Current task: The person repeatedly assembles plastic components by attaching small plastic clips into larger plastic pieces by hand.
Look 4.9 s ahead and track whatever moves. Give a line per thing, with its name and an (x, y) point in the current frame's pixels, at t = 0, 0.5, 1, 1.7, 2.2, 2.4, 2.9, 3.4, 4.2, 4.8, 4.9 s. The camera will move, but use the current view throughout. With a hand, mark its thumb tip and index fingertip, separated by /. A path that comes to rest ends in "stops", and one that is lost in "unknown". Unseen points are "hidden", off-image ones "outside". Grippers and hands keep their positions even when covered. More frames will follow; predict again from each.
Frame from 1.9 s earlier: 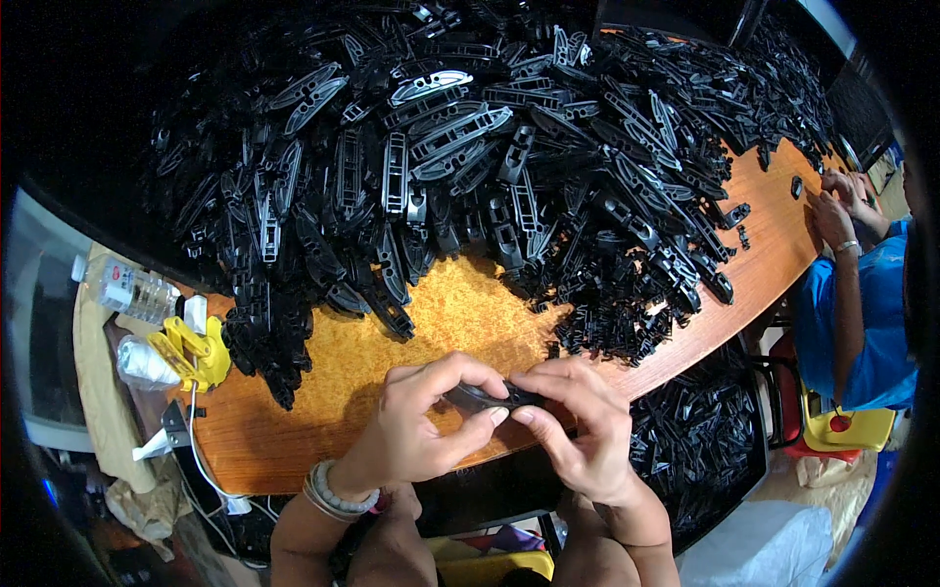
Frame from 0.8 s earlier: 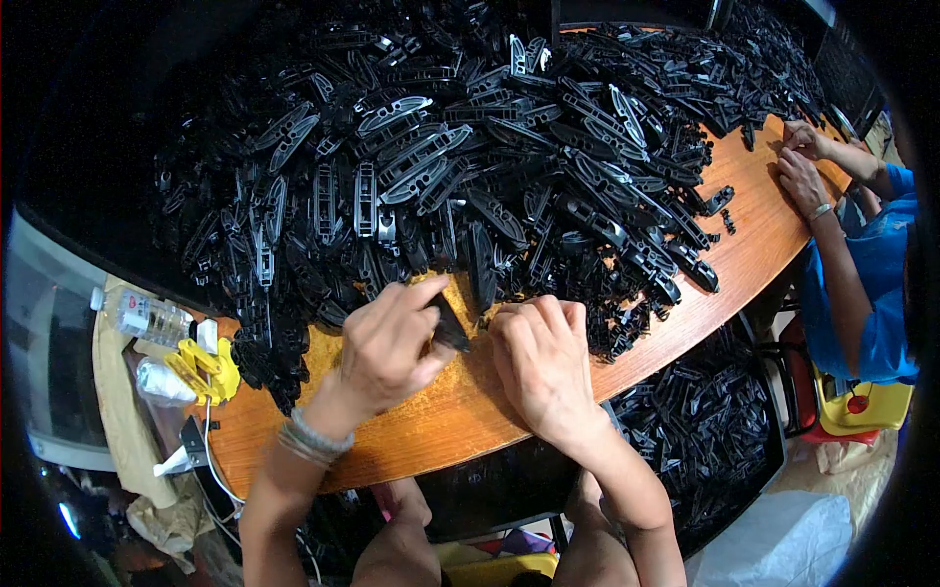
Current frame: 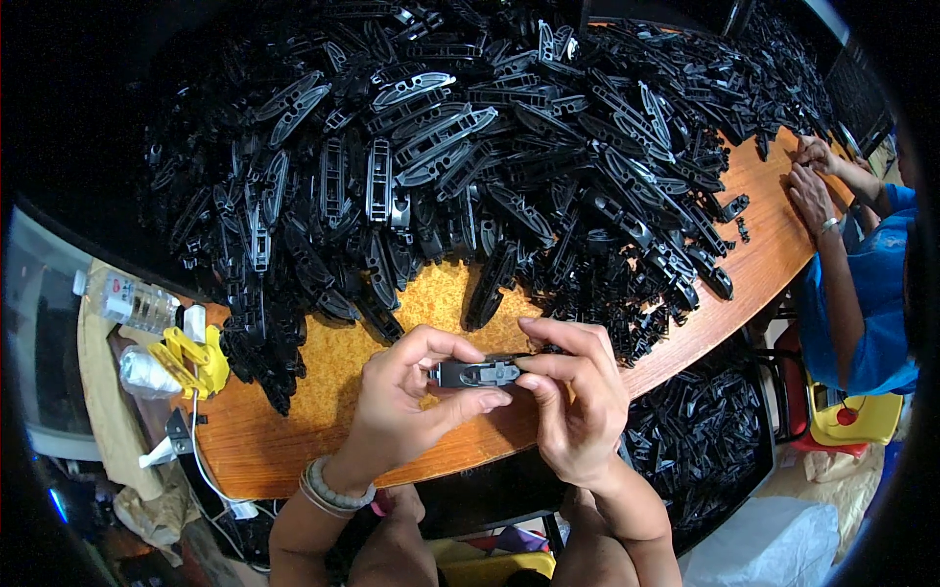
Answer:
black oblong plastic housing: (476, 373) (492, 384) (495, 393) (507, 417) hidden hidden hidden hidden hidden hidden hidden
black oblong plastic housing: (489, 285) (489, 285) (489, 285) (489, 285) (490, 304) (470, 310) (451, 307) (486, 319) (508, 352) (519, 369) (520, 367)
small black plastic clip: (511, 360) (520, 378) (514, 392) hidden hidden hidden hidden hidden hidden hidden hidden
small black plastic clip: hidden hidden hidden hidden hidden hidden hidden hidden (560, 364) (531, 376) hidden
left hand: (484, 395)/(478, 356) (493, 400)/(496, 368) (499, 410)/(504, 378) (499, 431)/(502, 405) (489, 326)/(480, 283) (459, 310)/(469, 280) (458, 308)/(453, 288) (487, 324)/(479, 302) (514, 374)/(509, 340) (520, 397)/(525, 357) (515, 394)/(517, 367)
right hand: (520, 370)/(526, 362) (523, 403)/(531, 377) (533, 401)/(535, 380) (525, 441)/(530, 404) (519, 375)/(531, 345) (498, 373)/(508, 363) (503, 372)/(512, 360) (525, 379)/(529, 360) (580, 370)/(574, 351) (558, 380)/(563, 363) (548, 385)/(560, 351)

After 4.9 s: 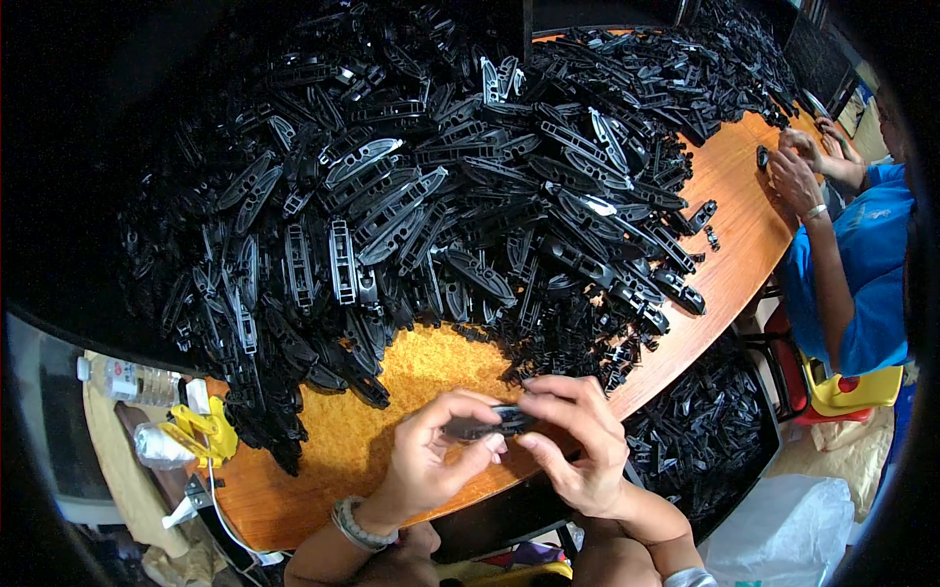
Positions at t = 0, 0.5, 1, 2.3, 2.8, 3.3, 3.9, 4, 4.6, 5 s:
black oblong plastic housing: hidden hidden hidden hidden (461, 304) (516, 437) hidden hidden hidden hidden
black oblong plastic housing: hidden hidden hidden hidden hidden hidden hidden hidden (460, 370) (526, 437)
small black plastic clip: hidden hidden hidden hidden (576, 402) (536, 438) hidden hidden hidden hidden
left hand: (495, 439)/(493, 415) (444, 334)/(462, 305) (446, 390)/(427, 374) (492, 316)/(477, 305) (470, 314)/(451, 300) (527, 453)/(528, 420) (497, 431)/(482, 431) (476, 390)/(458, 394) (462, 391)/(434, 380) (532, 456)/(515, 402)
right hand: (524, 428)/(529, 399) (522, 435)/(527, 405) (550, 444)/(553, 426) (531, 522)/(521, 501) (586, 417)/(593, 402) (557, 448)/(558, 432) (549, 496)/(545, 469) (546, 491)/(546, 466) (548, 441)/(569, 429) (552, 437)/(553, 416)

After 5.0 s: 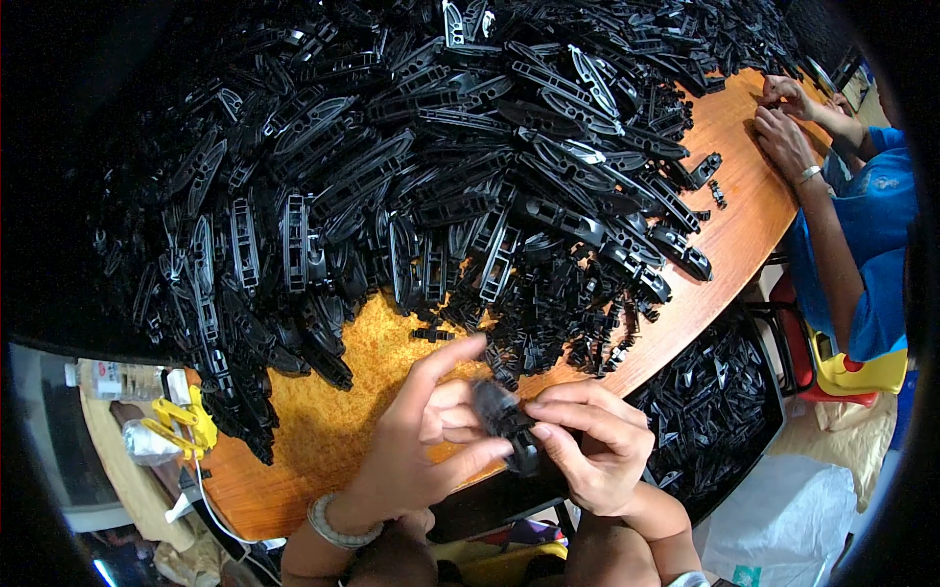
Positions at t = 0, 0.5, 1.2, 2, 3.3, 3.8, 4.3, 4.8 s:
black oblong plastic housing: hidden hidden hidden (407, 301) (491, 456) hidden hidden hidden
black oblong plastic housing: hidden hidden hidden hidden hidden hidden (401, 326) (440, 372)
small black plastic clip: (432, 333) (432, 333) (432, 333) (432, 333) (432, 333) (431, 338) (435, 363) (501, 401)
left hand: (511, 448)/(490, 385) (511, 449)/(491, 415) (419, 320)/(398, 294) (419, 327)/(385, 304) (473, 425)/(478, 400) (396, 303)/(376, 262) (404, 353)/(376, 327) (435, 388)/(420, 361)
right hand: (534, 424)/(534, 401) (535, 440)/(531, 415) (499, 482)/(492, 444) (537, 387)/(532, 371) (516, 468)/(513, 437) (451, 383)/(456, 357) (439, 431)/(427, 400) (530, 406)/(523, 383)

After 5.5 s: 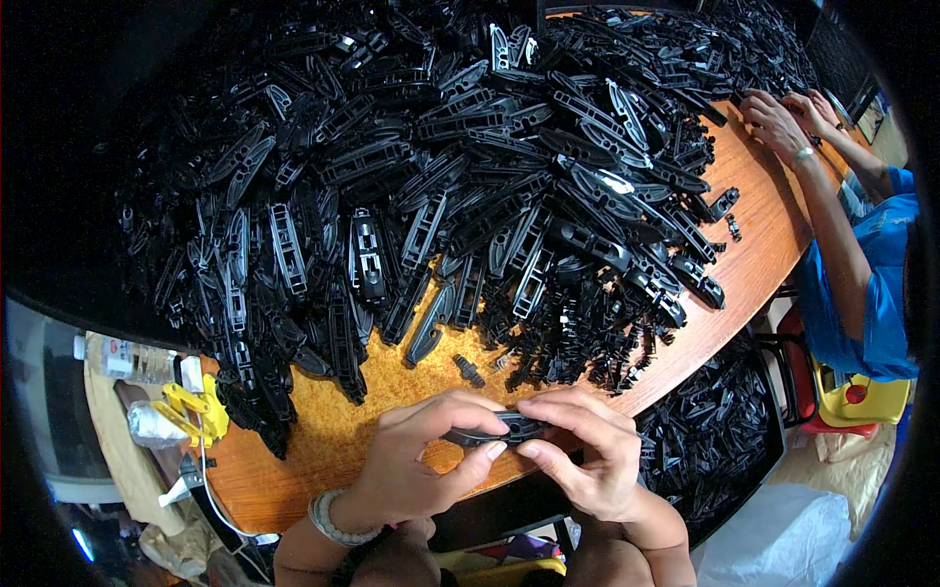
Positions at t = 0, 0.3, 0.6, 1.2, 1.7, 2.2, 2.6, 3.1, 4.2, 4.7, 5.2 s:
black oblong plastic housing: (430, 323) (430, 323) (426, 329) (484, 397) (483, 417) (490, 429) hidden hidden hidden hidden hidden
black oblong plastic housing: (467, 291) (467, 291) (467, 291) (467, 291) (467, 291) (467, 291) (469, 288) (420, 369) hidden hidden hidden
black oblong plastic housing: hidden hidden hidden hidden hidden hidden hidden hidden hidden (426, 327) (486, 408)
small black plastic clip: (468, 370) (468, 370) (482, 379) (510, 396) (501, 412) hidden hidden hidden hidden hidden hidden
small black plastic clip: hidden hidden hidden hidden hidden hidden hidden hidden hidden (530, 364) (554, 393)
left hand: (499, 445)/(498, 416) (449, 390)/(442, 370) (431, 353)/(420, 320) (477, 415)/(477, 377) (499, 428)/(494, 390) (491, 440)/(499, 412) (465, 297)/(457, 264) (459, 386)/(440, 331) (415, 341)/(403, 324) (425, 361)/(411, 331) (487, 421)/(482, 390)
right hand: (523, 444)/(524, 413) (517, 510)/(503, 484) (462, 398)/(458, 357) (534, 399)/(530, 374) (528, 410)/(527, 392) (513, 443)/(520, 405) (524, 439)/(512, 410) (545, 375)/(539, 348) (539, 476)/(527, 456) (541, 381)/(532, 362) (571, 397)/(564, 377)

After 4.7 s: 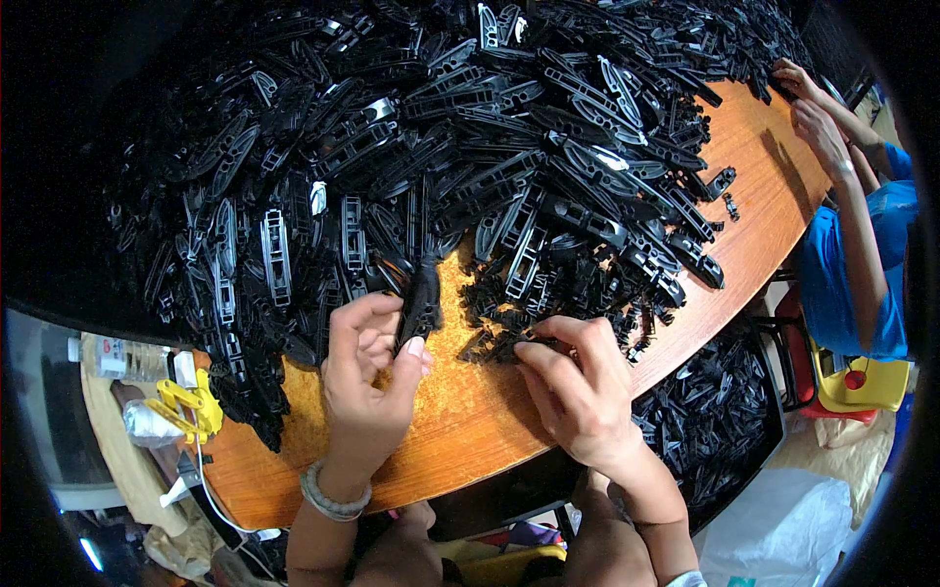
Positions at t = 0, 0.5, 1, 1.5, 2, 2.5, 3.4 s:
black oblong plastic housing: (419, 310) (482, 392) (481, 395) hidden hidden hidden hidden
black oblong plastic housing: hidden (428, 331) (428, 331) (428, 331) (452, 338) (414, 347) (491, 359)
small black plastic clip: (526, 345) (552, 374) (511, 382) hidden hidden hidden hidden
small black plastic clip: hidden hidden hidden hidden (524, 334) (510, 349) (480, 379)
left hand: (419, 345)/(403, 314) (483, 405)/(477, 373) (486, 414)/(487, 384) (425, 356)/(441, 328) (442, 362)/(427, 339) (442, 364)/(407, 312) (465, 381)/(468, 317)
right hand: (538, 363)/(528, 343) (569, 378)/(561, 357) (515, 410)/(519, 381) (523, 481)/(510, 462) (534, 344)/(532, 331) (508, 364)/(488, 336) (490, 394)/(492, 375)

